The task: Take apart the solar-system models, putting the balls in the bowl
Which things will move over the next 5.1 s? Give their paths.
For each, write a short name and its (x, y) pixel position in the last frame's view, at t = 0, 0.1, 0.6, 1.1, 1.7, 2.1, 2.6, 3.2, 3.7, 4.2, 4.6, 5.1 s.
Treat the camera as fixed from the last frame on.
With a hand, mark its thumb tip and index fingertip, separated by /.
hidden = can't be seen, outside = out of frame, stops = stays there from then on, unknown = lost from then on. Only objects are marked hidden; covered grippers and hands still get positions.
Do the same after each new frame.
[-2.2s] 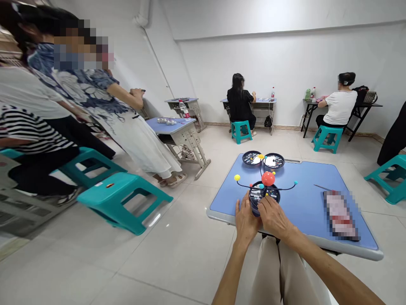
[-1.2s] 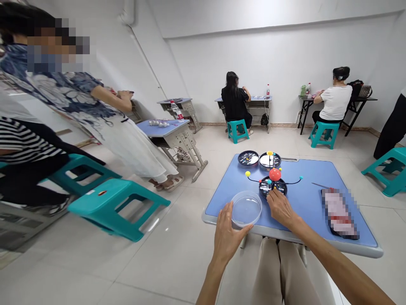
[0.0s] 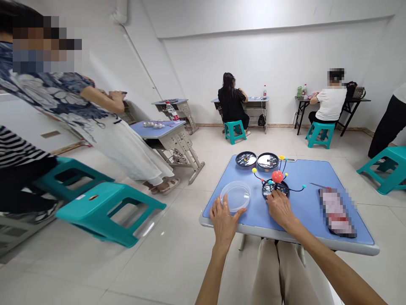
left hand: (244, 205)/(226, 194) (244, 205)/(226, 194) (244, 199)/(225, 189) (244, 196)/(224, 187) (271, 199)/(270, 191) (276, 187)/(271, 178) (278, 184)/(273, 178) (277, 184)/(279, 190) stops
right hand: (270, 199)/(269, 202) (270, 200)/(269, 202) (267, 198)/(266, 198) (270, 199)/(266, 199) (278, 175)/(274, 168) (277, 182)/(271, 176) (278, 182)/(280, 183) (280, 183)/(278, 182) (282, 181)/(277, 183) (279, 183)/(277, 185) stops

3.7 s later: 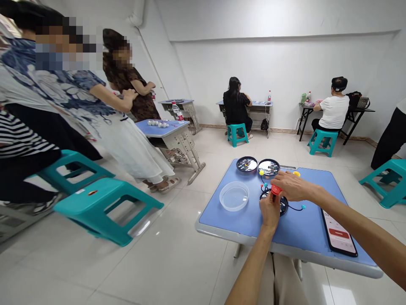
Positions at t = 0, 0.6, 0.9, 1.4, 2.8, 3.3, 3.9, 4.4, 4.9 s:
red sun half-shell: (276, 188) (275, 191) (276, 191) (276, 192) (284, 176) (242, 204) (238, 189) hidden hidden
red sun half-shell: (276, 192) (275, 194) (276, 194) (276, 195) (283, 181) (239, 212) (231, 198) stops
left hand: (278, 192)/(279, 197) (277, 194)/(280, 200) (278, 194)/(280, 200) (278, 194)/(280, 200) (283, 196)/(274, 189) (243, 212)/(238, 198) (232, 202)/(234, 190) (230, 198)/(231, 194) (224, 198)/(232, 197)
right hand: (282, 191)/(278, 192) (280, 192)/(277, 194) (282, 193)/(278, 196) (282, 194)/(275, 195) (277, 181)/(279, 180) (239, 212)/(238, 213) (236, 191)/(237, 194) stops

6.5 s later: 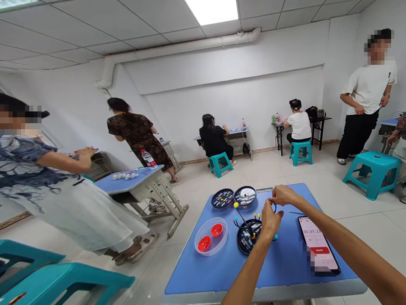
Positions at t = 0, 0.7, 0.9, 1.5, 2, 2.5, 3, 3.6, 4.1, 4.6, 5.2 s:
orange-yellow ringed planet ball: hidden hidden hidden hidden (270, 198) (268, 196) (266, 195) (275, 187) hidden hidden (216, 245)
left hand: (281, 212)/(274, 198) (277, 208)/(278, 207) (276, 212)/(278, 204) (274, 202)/(277, 203) (274, 202)/(274, 205) (272, 202)/(273, 207) (274, 202)/(276, 203) (270, 201)/(269, 193) (240, 248)/(246, 238) (218, 264)/(224, 258) (261, 235)/(266, 230)
right hand: (273, 201)/(275, 203) (274, 203)/(271, 202) (273, 203)/(272, 201) (270, 201)/(270, 196) (272, 201)/(271, 198) (270, 202)/(269, 199) (269, 201)/(266, 200) (274, 190)/(273, 191) (233, 214)/(234, 214) unknown

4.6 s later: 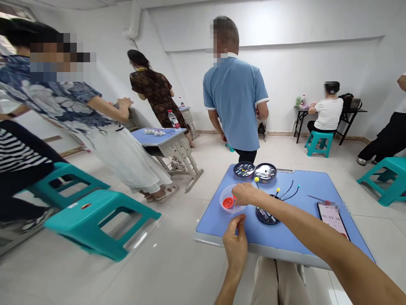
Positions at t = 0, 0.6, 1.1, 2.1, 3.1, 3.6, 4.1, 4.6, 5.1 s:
lemon-yellow planet ball: (257, 180) (257, 180) (257, 180) (257, 180) (257, 180) (257, 180) (258, 179) (259, 178) (242, 181)
left hand: (242, 220)/(245, 217) (284, 207)/(288, 204) (299, 192)/(301, 188) (300, 191)/(301, 195) (271, 229)/(280, 226) (248, 186)/(251, 184) (263, 184)/(265, 186) (263, 183)/(265, 186) (246, 189)/(246, 186)

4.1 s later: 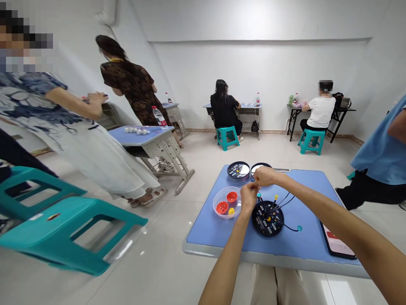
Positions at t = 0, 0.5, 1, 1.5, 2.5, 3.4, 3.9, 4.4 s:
lemon-yellow planet ball: (255, 181) (256, 179) (237, 184) (237, 209) stops
teal planet ball: (259, 195) (259, 195) (259, 195) (259, 195) (259, 197) (237, 208) stops
left hand: (259, 186)/(261, 188) (260, 185)/(261, 187) (242, 193)/(242, 189) (220, 210)/(220, 207) (259, 200)/(263, 204) (256, 204)/(259, 201) (254, 215)/(255, 209) (298, 235)/(301, 227)
right hand: (257, 184)/(259, 183) (259, 183)/(253, 183) (240, 184)/(238, 188) unknown

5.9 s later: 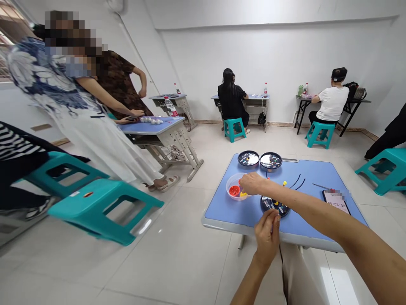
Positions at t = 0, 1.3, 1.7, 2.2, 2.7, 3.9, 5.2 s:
left hand: (276, 218)/(281, 213) (281, 188)/(282, 187) (281, 187)/(282, 187) (281, 190)/(278, 183) (279, 189)/(279, 186) (262, 193)/(265, 188) (258, 187)/(263, 191)
right hand: (245, 190)/(245, 189) (288, 184)/(286, 189) (288, 182)/(287, 187) (260, 174)/(255, 178) (267, 174)/(273, 178) (247, 182)/(246, 185) (233, 181)/(233, 178)

